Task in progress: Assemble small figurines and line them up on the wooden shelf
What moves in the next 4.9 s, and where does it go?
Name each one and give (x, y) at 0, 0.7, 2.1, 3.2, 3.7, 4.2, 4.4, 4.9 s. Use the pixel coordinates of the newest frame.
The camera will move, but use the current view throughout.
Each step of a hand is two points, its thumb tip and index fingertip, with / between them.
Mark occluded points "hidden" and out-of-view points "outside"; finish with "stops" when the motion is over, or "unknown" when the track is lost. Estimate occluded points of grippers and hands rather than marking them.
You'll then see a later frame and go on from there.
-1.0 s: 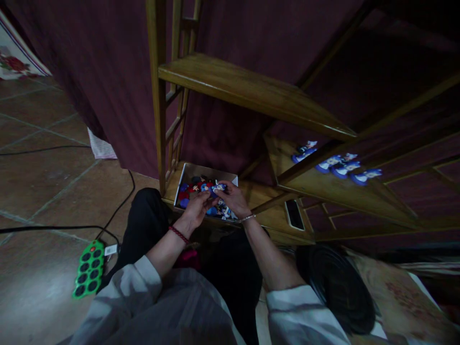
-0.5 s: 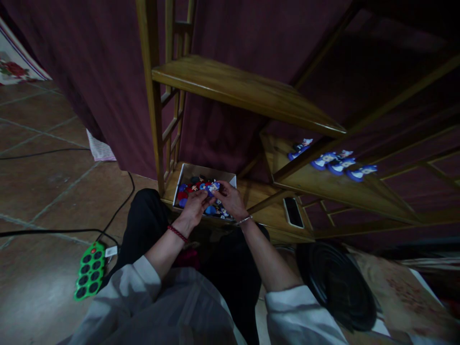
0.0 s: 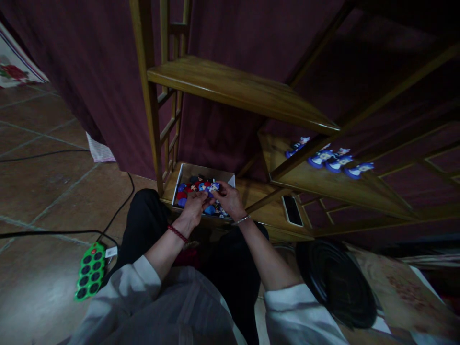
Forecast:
purple and white figurine on round base: (213, 188) (215, 186) (220, 186) (223, 183) (223, 184) (225, 187) (226, 188) (235, 188)
left hand: (209, 191)/(208, 194) (211, 188)/(209, 190) (219, 187)/(217, 186) (220, 186)/(220, 183) (221, 188)/(222, 183) (224, 191)/(223, 185) (225, 191)/(224, 186) (232, 195)/(233, 190)
right hand: (213, 191)/(212, 184) (215, 190)/(214, 180) (223, 189)/(221, 186) (225, 186)/(223, 183) (223, 187)/(225, 179) (225, 188)/(224, 183) (226, 190)/(225, 185) (233, 196)/(230, 190)

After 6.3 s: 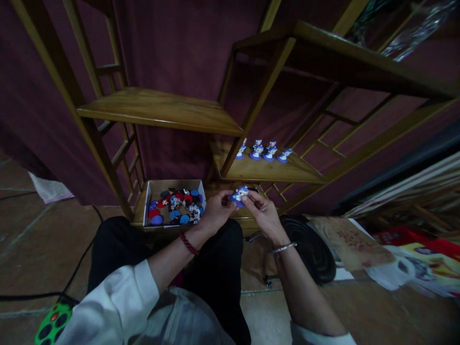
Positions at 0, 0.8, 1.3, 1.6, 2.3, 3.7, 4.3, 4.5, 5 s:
purple and white figurine on round base: (239, 196) (254, 173) (248, 161) (243, 160) stops
left hand: (238, 204)/(237, 194) (253, 187)/(251, 176) (258, 185)/(256, 169) (258, 183)/(260, 171) (255, 182)/(261, 172) (250, 180)/(256, 172) stops
right hand: (242, 198)/(238, 192) (255, 175)/(253, 172) (248, 162)/(247, 163) (244, 160)/(243, 160) (242, 159)/(243, 161) (248, 164)/(242, 156) (247, 163)/(240, 157) (247, 163)/(240, 158) (247, 163)/(240, 154)

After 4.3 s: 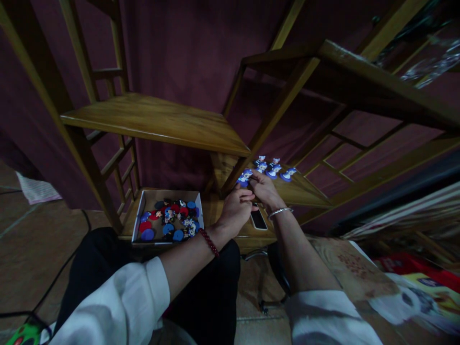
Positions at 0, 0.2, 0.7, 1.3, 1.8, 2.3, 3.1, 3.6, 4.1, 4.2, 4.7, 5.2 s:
left hand: (250, 204)/(258, 194) (250, 204)/(258, 193) (250, 204)/(256, 192) (252, 204)/(258, 195) (251, 203)/(258, 196) (251, 203)/(258, 195) (246, 207)/(253, 200) (223, 218)/(230, 217) unknown
right hand: (249, 181)/(242, 174) (249, 181)/(242, 174) (248, 181)/(241, 170) (252, 181)/(246, 172) (249, 180)/(248, 172) (244, 179)/(245, 179) (249, 179)/(251, 171) (259, 194)/(260, 188) (198, 226)/(195, 222) (193, 225)/(190, 221) (182, 228)/(177, 223) (177, 224)/(173, 219)

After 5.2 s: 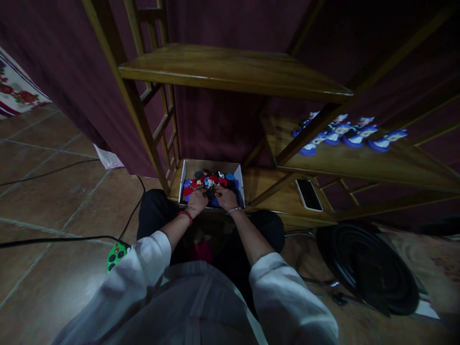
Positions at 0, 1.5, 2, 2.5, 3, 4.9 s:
left hand: (203, 196)/(208, 192) (202, 193)/(207, 191) (196, 193)/(198, 187) (199, 193)/(198, 183) (197, 193)/(200, 187) (208, 194)/(215, 185)
right hand: (217, 195)/(213, 190) (223, 192)/(219, 188) (228, 200)/(225, 197) (227, 200)/(225, 199) (227, 200)/(225, 200) (216, 197)/(217, 188)

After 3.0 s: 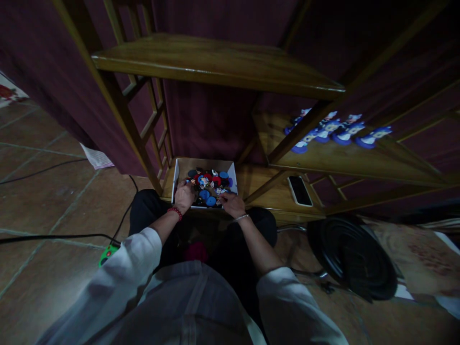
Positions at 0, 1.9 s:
left hand: (191, 191)/(194, 185) (202, 193)/(208, 183)
right hand: (221, 198)/(219, 197) (210, 195)/(211, 186)

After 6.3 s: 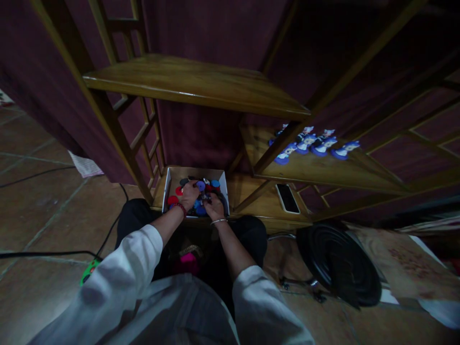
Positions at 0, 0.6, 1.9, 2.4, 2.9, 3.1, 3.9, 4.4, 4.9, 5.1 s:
round purple figurine base: (201, 186) (196, 196) (196, 198) (198, 199) hidden hidden hidden hidden hidden hidden
left hand: (198, 187)/(200, 182) (196, 197)/(198, 193) (198, 196)/(197, 196) (200, 200)/(201, 198) (199, 204)/(200, 199) (198, 203)/(199, 199) (188, 201)/(192, 195) (192, 204)/(194, 197) (193, 206)/(195, 200) (194, 205)/(196, 201)
right hand: (204, 201)/(205, 195) (209, 197)/(211, 192) (205, 196)/(208, 195) (206, 197)/(208, 194) (205, 199)/(207, 194) (205, 199)/(207, 194) (203, 200)/(203, 193) (198, 191)/(197, 187) (192, 192)/(194, 186) (193, 192)/(194, 187)

